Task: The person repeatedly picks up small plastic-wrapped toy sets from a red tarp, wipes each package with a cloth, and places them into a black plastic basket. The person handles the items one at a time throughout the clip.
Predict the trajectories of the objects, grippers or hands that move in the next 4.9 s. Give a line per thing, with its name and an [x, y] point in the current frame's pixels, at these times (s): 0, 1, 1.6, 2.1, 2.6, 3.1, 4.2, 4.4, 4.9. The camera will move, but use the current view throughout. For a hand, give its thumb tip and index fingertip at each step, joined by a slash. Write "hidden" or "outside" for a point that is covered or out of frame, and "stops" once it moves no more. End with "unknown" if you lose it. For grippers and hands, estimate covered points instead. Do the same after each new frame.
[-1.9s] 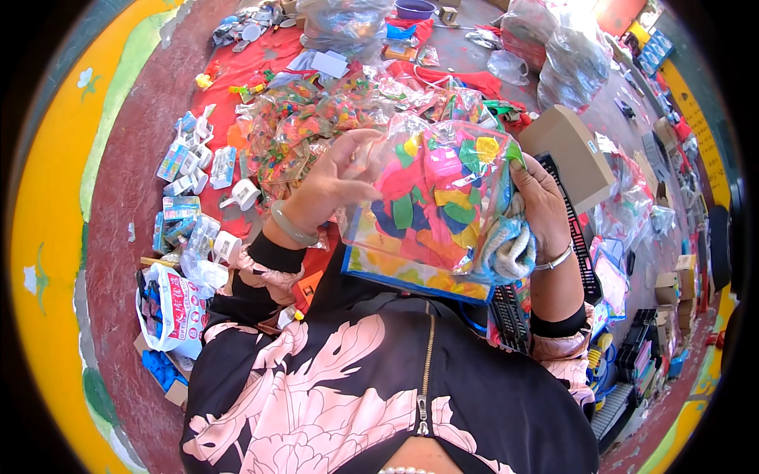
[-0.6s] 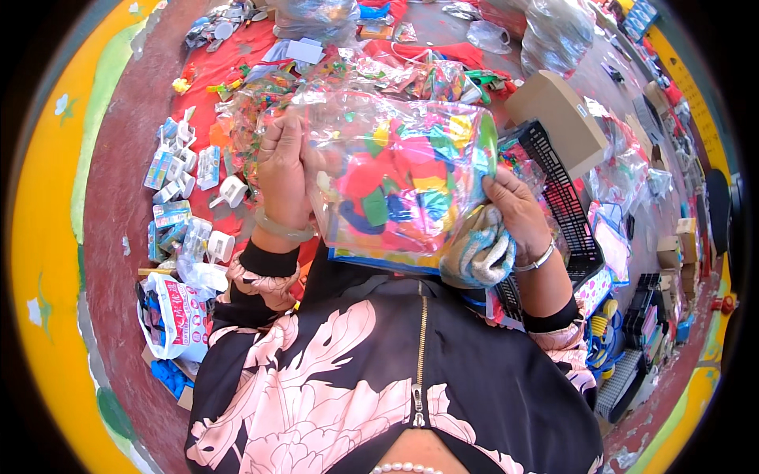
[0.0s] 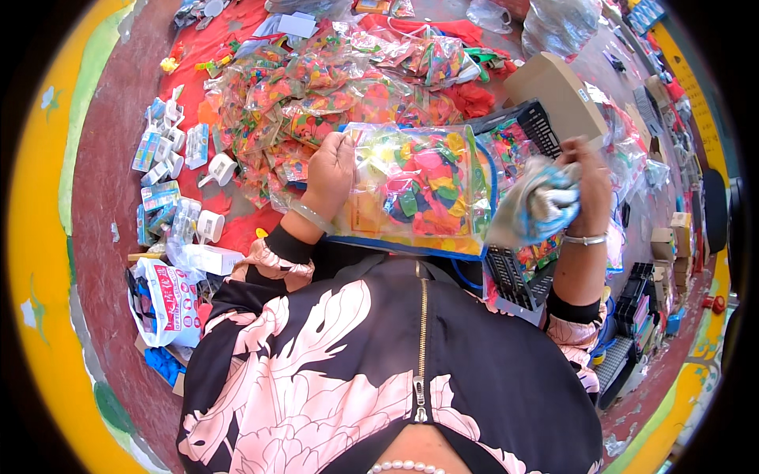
clear packet of colorful balloons: [415, 184] [409, 178] [474, 124] [405, 195] [382, 195] [407, 195] [453, 148] [487, 150] [543, 210]
white cloth with blue stripes: [540, 204] [475, 173] [557, 197] [524, 144] [406, 155] [539, 182] [545, 238] [571, 235] [578, 246]
left hand: [350, 139]/[354, 149] [349, 141]/[355, 143] [428, 111]/[447, 94] [347, 235]/[365, 234] [354, 246]/[363, 244] [352, 236]/[366, 233] [377, 177]/[396, 171] [415, 160]/[436, 159] [419, 166]/[433, 168]
right hand: [576, 144]/[559, 148] [482, 167]/[481, 152] [562, 189]/[563, 175] [518, 164]/[526, 133] [404, 196]/[391, 171] [538, 181]/[535, 178] [533, 197]/[528, 196] [569, 188]/[566, 179] [585, 214]/[581, 213]

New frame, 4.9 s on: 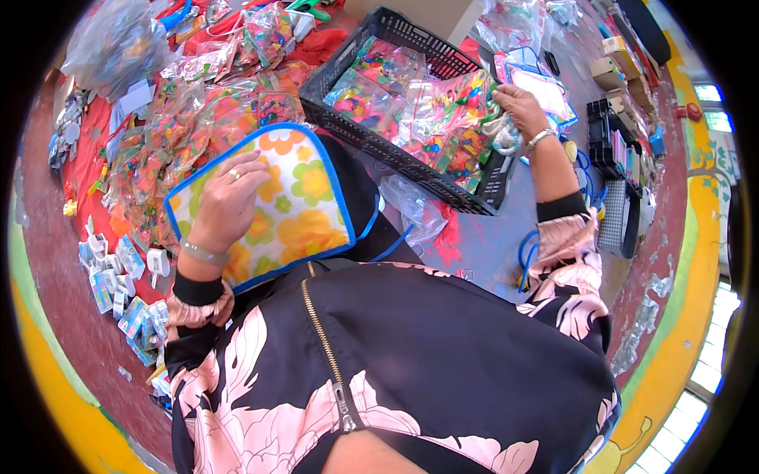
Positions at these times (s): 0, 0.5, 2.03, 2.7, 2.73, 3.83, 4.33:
clear packet of colorful balloons: [445, 113] [450, 135] hidden hidden hidden hidden hidden
clear packet of mostly pink balloons: hidden hidden [228, 240] [129, 275] [123, 278] [169, 204] [247, 208]
white cloth with blue stripes: [503, 130] [489, 191] [262, 157] [264, 157] [264, 157] [317, 195] [367, 204]
left hand: [252, 181]/[264, 174] [246, 189]/[258, 183] [239, 253]/[242, 254] [120, 304]/[121, 284] [109, 308]/[109, 285] [97, 247]/[106, 238] [182, 200]/[191, 206]
right hand: [492, 93]/[488, 93] [490, 167]/[495, 166] [278, 169]/[260, 160] [279, 167]/[260, 166] [280, 165]/[259, 165] [238, 146]/[241, 153] [311, 182]/[305, 175]

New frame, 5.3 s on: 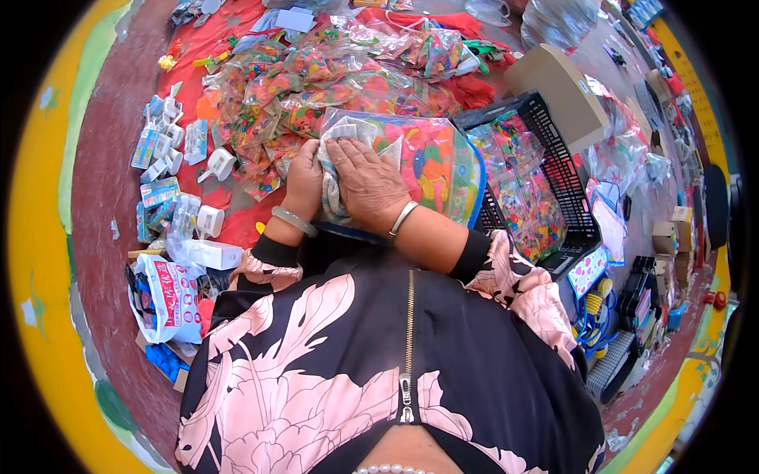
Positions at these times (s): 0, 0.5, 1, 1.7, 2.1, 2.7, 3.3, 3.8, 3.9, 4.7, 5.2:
clear packet of mostly pink balloons: [409, 164] [387, 182] [399, 179] [405, 174] [423, 143] [384, 195] [391, 185] [399, 185] [400, 185] [401, 186] [552, 178]
white cloth with blue stripes: [346, 160] [422, 147] [498, 186] [501, 194] [581, 166] [393, 128] [454, 146] [516, 204] [525, 211] [494, 233] [587, 214]
left hand: [324, 148]/[330, 143] [328, 147]/[334, 151] [332, 147]/[337, 148] [340, 185]/[369, 162] [308, 138]/[324, 112] [318, 160]/[316, 147] [337, 169]/[335, 152] [339, 164]/[335, 156] [341, 159]/[335, 158] [330, 149]/[332, 154] [326, 149]/[329, 156]
right hand: [340, 178]/[335, 146] [407, 181]/[404, 151] [497, 199]/[492, 179] [473, 157]/[455, 141] [535, 193]/[533, 176] [408, 146]/[405, 123] [433, 189]/[428, 155] [528, 199]/[526, 185] [543, 194]/[545, 190] [465, 230]/[463, 219] [626, 176]/[627, 169]

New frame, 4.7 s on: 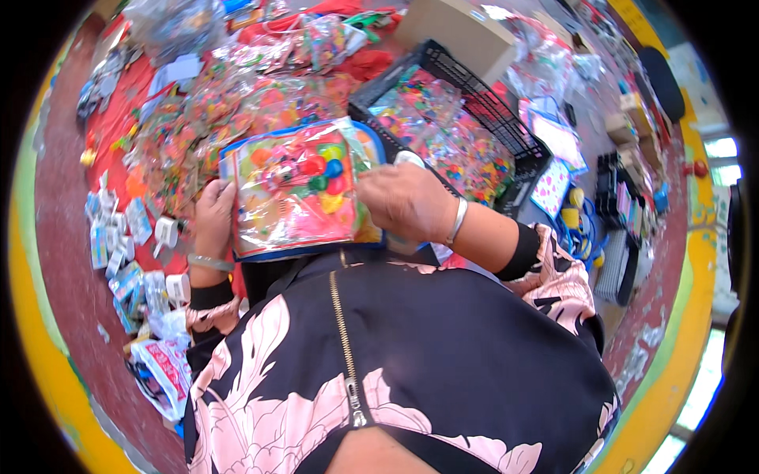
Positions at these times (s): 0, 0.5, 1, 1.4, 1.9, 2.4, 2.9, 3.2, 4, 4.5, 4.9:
clear packet of mostly pink balloons: [302, 190] [467, 112] [498, 123] [497, 142] [500, 120] [475, 122] [461, 125] [441, 146] stops
clear packet of multicolored balloons: hidden hidden hidden hidden hidden hidden hidden hidden [195, 212] [239, 202] [235, 197]
white cloth with blue stripes: [408, 196] [512, 135] [491, 139] [506, 208] [473, 210] [461, 204] [450, 198] [467, 193] [295, 152] stops
left hand: [232, 183]/[237, 186] [229, 185]/[234, 189] [224, 186]/[231, 189] [224, 185]/[230, 189] [223, 186]/[229, 191] [220, 186]/[227, 190] [224, 188]/[231, 195] [237, 183]/[241, 190] [208, 206]/[220, 207] [236, 213]/[239, 219] [233, 205]/[231, 208]
right hand: [375, 205]/[369, 195] [538, 78]/[537, 72] [515, 117]/[516, 117] [519, 187]/[520, 189] [476, 188]/[474, 185] [444, 192]/[442, 190] [453, 193]/[448, 189] [460, 175]/[454, 173] [333, 158]/[318, 151] stops

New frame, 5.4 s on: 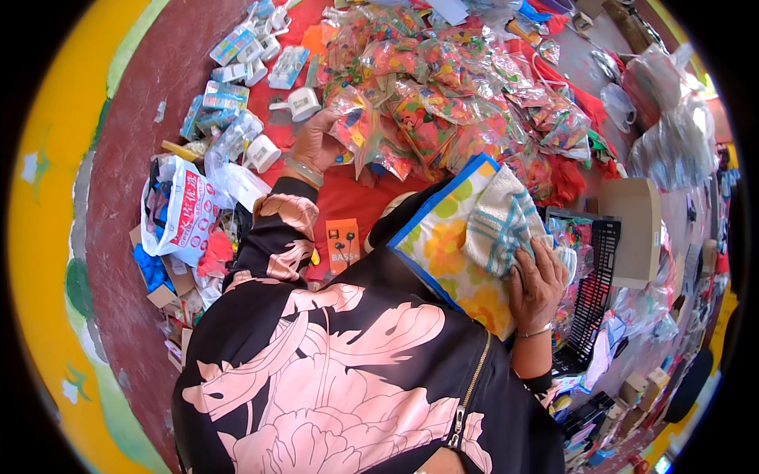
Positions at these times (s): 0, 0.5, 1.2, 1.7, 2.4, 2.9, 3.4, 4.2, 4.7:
clear packet of multicolored balloons: [362, 130] [509, 141] [505, 278] [514, 262] [508, 265] [513, 259] [500, 238] [500, 249] [481, 244]
white cloth with blue stripes: [504, 228] [529, 237] [606, 285] [488, 285] [486, 286] [489, 285] [488, 282] [483, 220] [536, 278]
left hand: [339, 112]/[351, 101] [421, 125]/[447, 93] [476, 223]/[478, 220] [518, 209]/[521, 221] [528, 262]/[537, 249] [544, 219]/[539, 217] [532, 178]/[519, 171] [471, 166]/[466, 173] [467, 166]/[463, 174]
right hand: [520, 269]/[523, 253] [556, 275]/[562, 262] [607, 325]/[626, 310] [501, 319]/[497, 316] [499, 318]/[498, 315] [499, 317]/[498, 314] [499, 315]/[497, 312] [442, 258]/[461, 222] [528, 286]/[545, 259]

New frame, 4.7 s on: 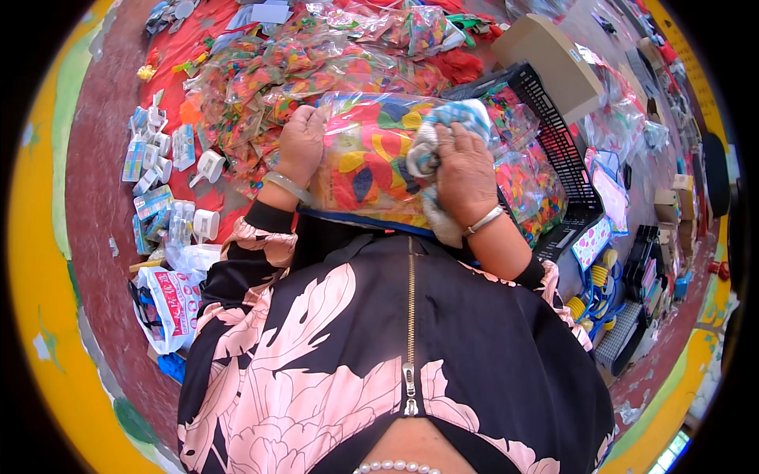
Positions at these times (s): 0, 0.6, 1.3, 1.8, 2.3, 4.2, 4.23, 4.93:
clear packet of multicolored balloons: [385, 160] [396, 155] [392, 146] [397, 107] [388, 158] [387, 159] [386, 159] [534, 109]
white cloth with blue stripes: [448, 148] [509, 157] [500, 142] [557, 134] [470, 149] [465, 162] [461, 156] [600, 210]
left hand: [321, 110]/[326, 119] [345, 117]/[338, 122] [330, 104]/[333, 103] [300, 125]/[304, 121] [330, 176]/[329, 175] [326, 177]/[310, 142] [326, 176]/[310, 142] [355, 156]/[358, 128]
right hand: [448, 161]/[442, 127] [494, 114]/[499, 114] [480, 111]/[482, 108] [536, 163]/[528, 151] [478, 114]/[476, 94] [466, 152]/[471, 149] [463, 149]/[467, 149] [622, 144]/[611, 131]

